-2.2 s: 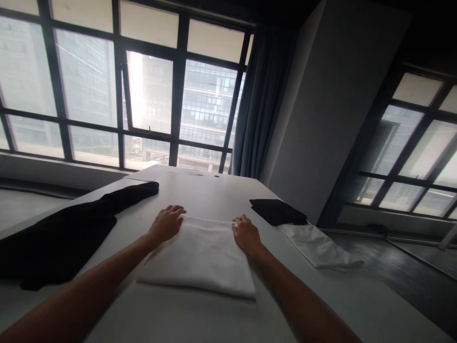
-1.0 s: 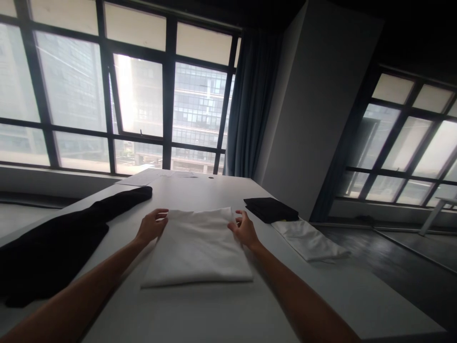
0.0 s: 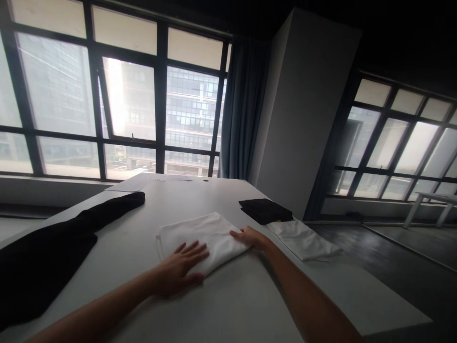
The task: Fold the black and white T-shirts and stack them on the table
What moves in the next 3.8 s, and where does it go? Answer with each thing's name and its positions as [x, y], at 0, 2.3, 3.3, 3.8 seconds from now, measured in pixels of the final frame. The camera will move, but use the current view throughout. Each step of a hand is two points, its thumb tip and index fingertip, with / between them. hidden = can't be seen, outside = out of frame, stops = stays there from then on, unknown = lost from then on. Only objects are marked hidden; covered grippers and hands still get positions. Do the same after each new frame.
folded white T-shirt: [204, 242] hidden [302, 238] [302, 238]
black T-shirt with pink print: [46, 257] [46, 257] [27, 258] [33, 255]
left hand: [201, 270]/[208, 245] [187, 247]/[188, 236] [101, 228]/[90, 222] [121, 226]/[120, 223]

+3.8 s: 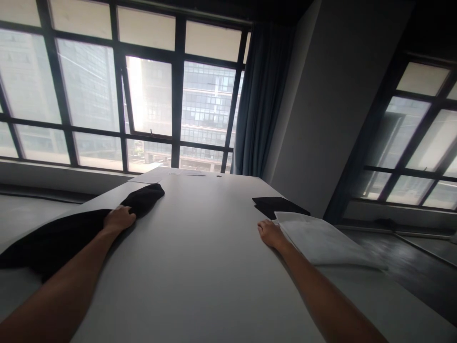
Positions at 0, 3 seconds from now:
black T-shirt with pink print: [79, 232] [200, 252]
right hand: [260, 227]/[258, 227] [241, 236]/[241, 220]

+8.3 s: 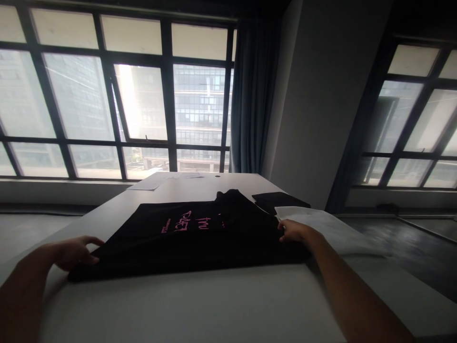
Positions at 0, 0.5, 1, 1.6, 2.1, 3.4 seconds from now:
right hand: [281, 242]/[278, 230] [282, 240]/[277, 229] [276, 236]/[272, 224] [250, 233]/[250, 224] [240, 205]/[244, 203] [264, 230]/[250, 216]

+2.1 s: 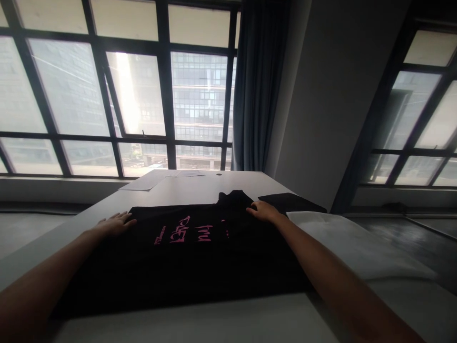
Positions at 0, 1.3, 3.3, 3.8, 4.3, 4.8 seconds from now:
black T-shirt with pink print: [193, 254] [191, 259] [195, 260] [194, 270] [193, 266] [190, 268]
left hand: [135, 221]/[132, 214] [106, 239]/[118, 232] unknown
right hand: [246, 210]/[251, 207] [277, 244]/[259, 225] [306, 256]/[295, 239] [318, 273]/[311, 257] [273, 236]/[277, 226] [275, 236]/[275, 233]

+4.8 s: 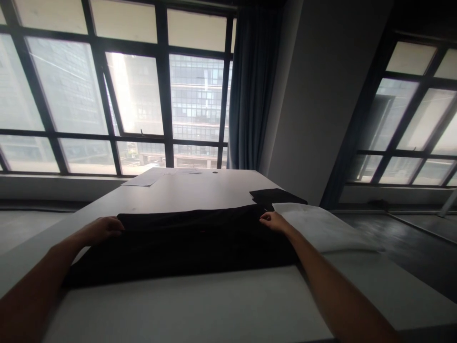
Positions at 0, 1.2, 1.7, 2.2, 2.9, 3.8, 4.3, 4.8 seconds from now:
black T-shirt with pink print: [189, 245] [193, 243] [181, 247] [168, 247] [166, 242] [177, 219] [218, 238] [220, 237]
left hand: [123, 231]/[123, 231] [144, 223]/[145, 214] [126, 224]/[128, 219] [122, 224]/[119, 227] [121, 222]/[117, 229] [138, 228]/[140, 226] [179, 281]/[194, 281] [182, 268]/[191, 264]
right hand: [260, 220]/[261, 219] [244, 222]/[252, 216] [242, 230]/[247, 222] [238, 216]/[243, 211] [235, 191]/[234, 188] [203, 231]/[195, 234] [258, 230]/[249, 233] [261, 251]/[247, 242]

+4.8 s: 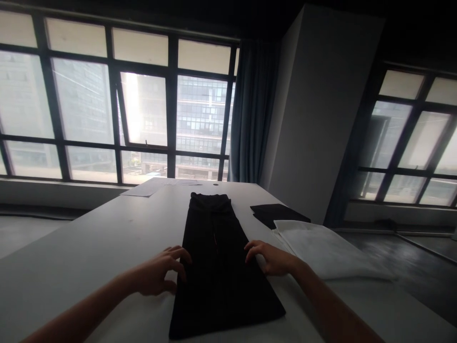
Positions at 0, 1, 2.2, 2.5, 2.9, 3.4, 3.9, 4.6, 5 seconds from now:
black T-shirt with pink print: [218, 257] [211, 238] [213, 252] [213, 250] [212, 250] [214, 251] [214, 251] [215, 249] [215, 244]
left hand: [174, 294]/[185, 289] [184, 251]/[183, 241] [185, 250]/[187, 236] [183, 248]/[185, 234] [194, 260]/[192, 242] [188, 233]/[188, 227] [193, 233]/[196, 224] [169, 272]/[186, 256] [175, 258]/[190, 257]
right hand: [261, 276]/[246, 265] [239, 243]/[241, 236] [240, 245]/[237, 238] [243, 240]/[240, 233] [225, 260]/[226, 244] [239, 243]/[238, 233] [236, 239]/[236, 230] [257, 265]/[241, 249] [254, 254]/[246, 256]

